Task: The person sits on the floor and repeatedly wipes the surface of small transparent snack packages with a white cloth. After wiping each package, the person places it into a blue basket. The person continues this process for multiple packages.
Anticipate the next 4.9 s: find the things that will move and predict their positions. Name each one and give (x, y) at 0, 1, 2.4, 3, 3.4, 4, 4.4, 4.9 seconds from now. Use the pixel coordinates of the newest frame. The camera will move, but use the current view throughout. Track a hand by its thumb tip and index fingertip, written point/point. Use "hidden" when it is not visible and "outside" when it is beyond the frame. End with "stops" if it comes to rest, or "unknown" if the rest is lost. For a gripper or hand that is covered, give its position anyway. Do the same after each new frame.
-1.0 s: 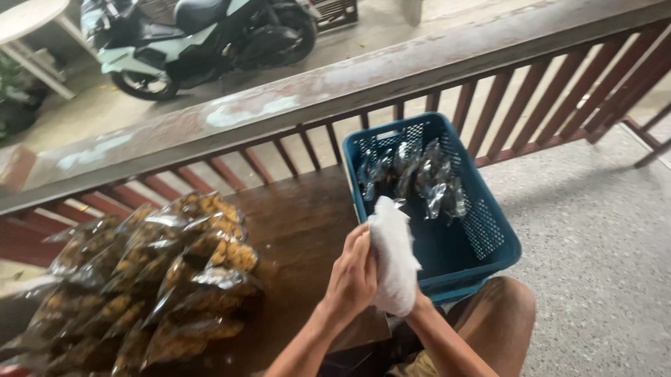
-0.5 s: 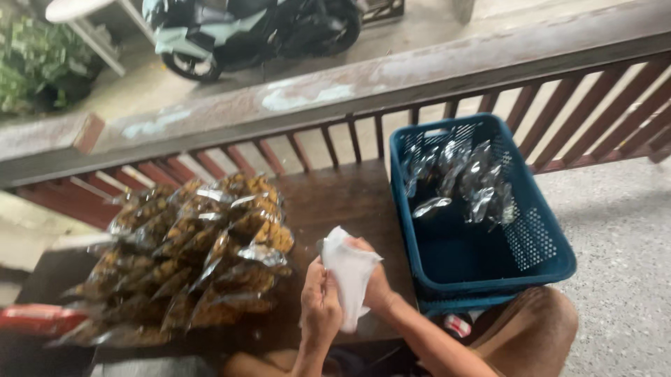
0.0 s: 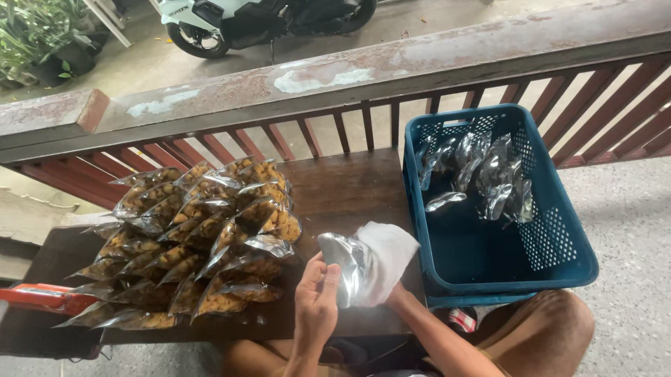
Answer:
white cloth: (384, 260) (372, 280) (383, 284) (374, 264) (324, 187) (423, 210) (567, 218) (555, 220)
clear and silver snack package: (346, 268) (334, 282) (349, 269) (336, 252) (300, 188) (293, 181) stops
clear and silver snack package: (446, 201) (446, 201) (446, 201) (446, 201) (446, 201) (456, 196) (464, 193) (470, 184)
left hand: (331, 268)/(338, 263) (348, 295)/(331, 270) (357, 261)/(355, 260) (324, 249)/(327, 244) (328, 274)/(338, 295) (378, 233)/(376, 252) (452, 203)/(451, 200) (453, 188)/(446, 190)
right hand: (352, 260)/(350, 249) (350, 277)/(342, 267) (369, 277)/(366, 268) (360, 246)/(360, 241) (321, 160)/(313, 160) (432, 180)/(425, 176) (522, 196)/(528, 188) (515, 200)/(529, 187)

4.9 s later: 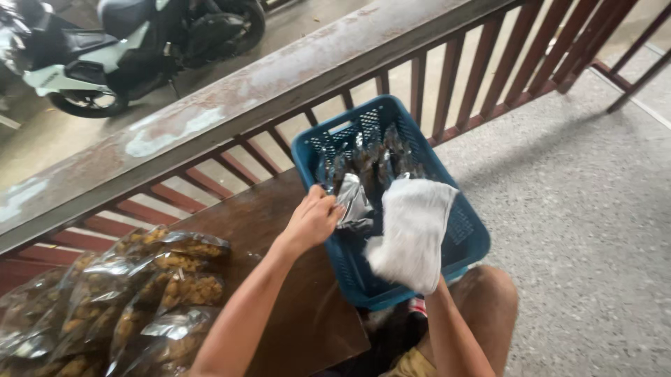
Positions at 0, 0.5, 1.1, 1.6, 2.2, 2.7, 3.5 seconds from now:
white cloth: (413, 232) (302, 311) (297, 345) (294, 358) (284, 344) (304, 337) (302, 347)
clear and silver snack package: (353, 201) (256, 307) (247, 341) (247, 341) (250, 354) (262, 333) (251, 335)
left hand: (341, 209)/(337, 212) (255, 327)/(262, 304) (241, 355)/(254, 343) (229, 360)/(237, 349) (265, 351)/(241, 338) (288, 337)/(261, 324) (255, 320)/(258, 324)
right hand: (373, 223)/(383, 205) (258, 299)/(261, 281) (257, 364)/(259, 324) (261, 365)/(255, 340) (270, 351)/(259, 333) (277, 329)/(265, 313) (277, 343)/(266, 312)

